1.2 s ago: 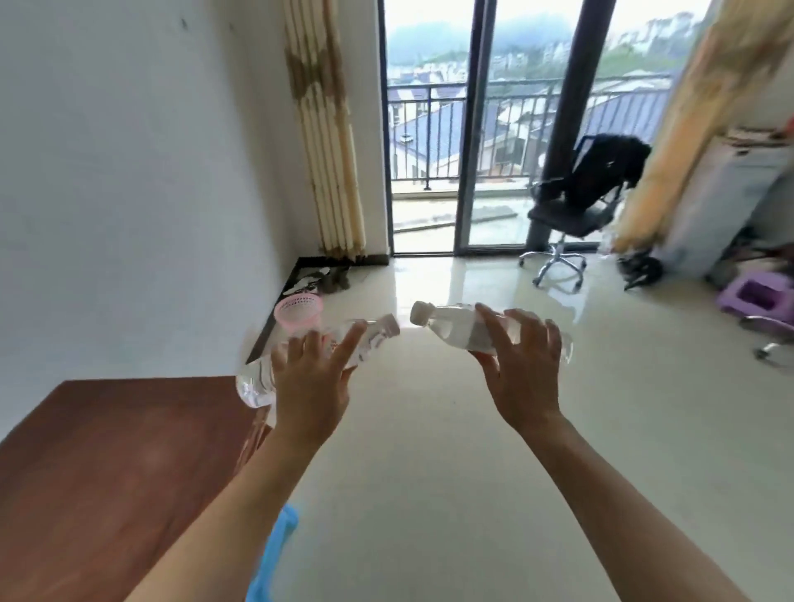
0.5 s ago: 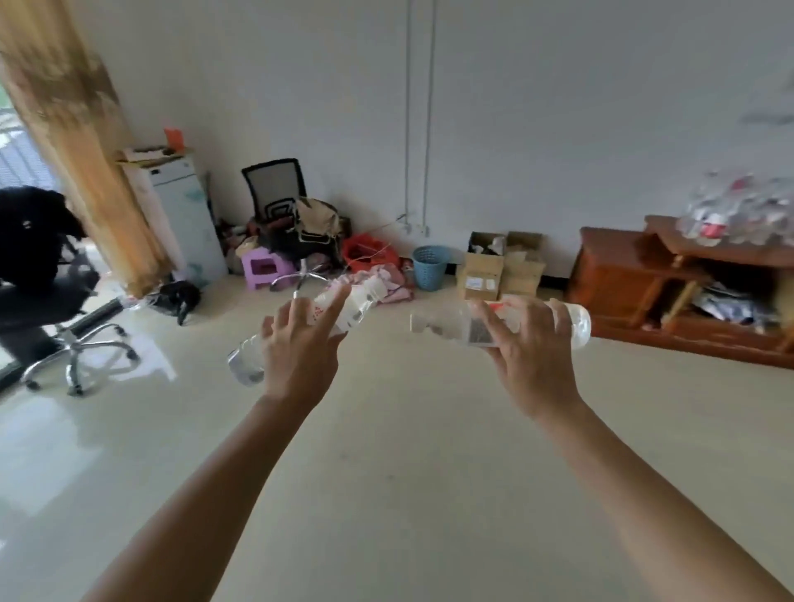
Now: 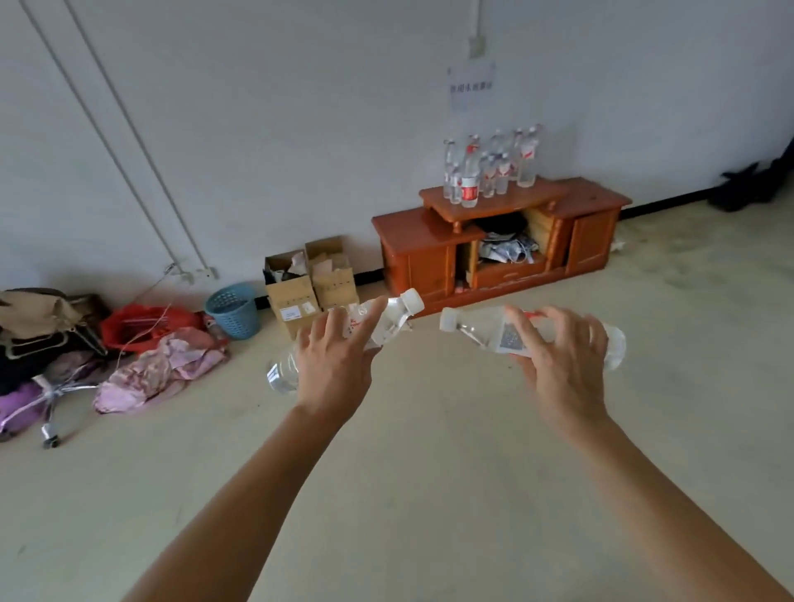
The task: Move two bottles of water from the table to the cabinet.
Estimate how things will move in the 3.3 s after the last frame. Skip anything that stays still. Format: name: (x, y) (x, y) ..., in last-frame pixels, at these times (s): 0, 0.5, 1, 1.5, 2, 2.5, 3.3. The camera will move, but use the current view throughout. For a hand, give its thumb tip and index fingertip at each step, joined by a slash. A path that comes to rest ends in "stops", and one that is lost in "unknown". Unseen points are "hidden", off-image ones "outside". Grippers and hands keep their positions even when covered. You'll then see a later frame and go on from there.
small clear water bottle with white cap: (344, 341) (391, 202) (442, 143) (499, 113) (508, 114) (509, 147) (499, 177)
small clear water bottle with white cap: (533, 335) (514, 185) (529, 139) (565, 111) (554, 115) (530, 145) (518, 176)
left hand: (375, 352)/(376, 299) (407, 211)/(412, 172) (454, 150)/(456, 121) (507, 116)/(508, 96) (512, 119)/(511, 103) (514, 148)/(502, 143) (502, 180)/(492, 174)
right hand: (523, 356)/(516, 304) (510, 201)/(503, 164) (527, 152)/(519, 124) (558, 122)/(560, 99) (549, 124)/(549, 106) (530, 148)/(533, 140) (516, 177)/(521, 174)

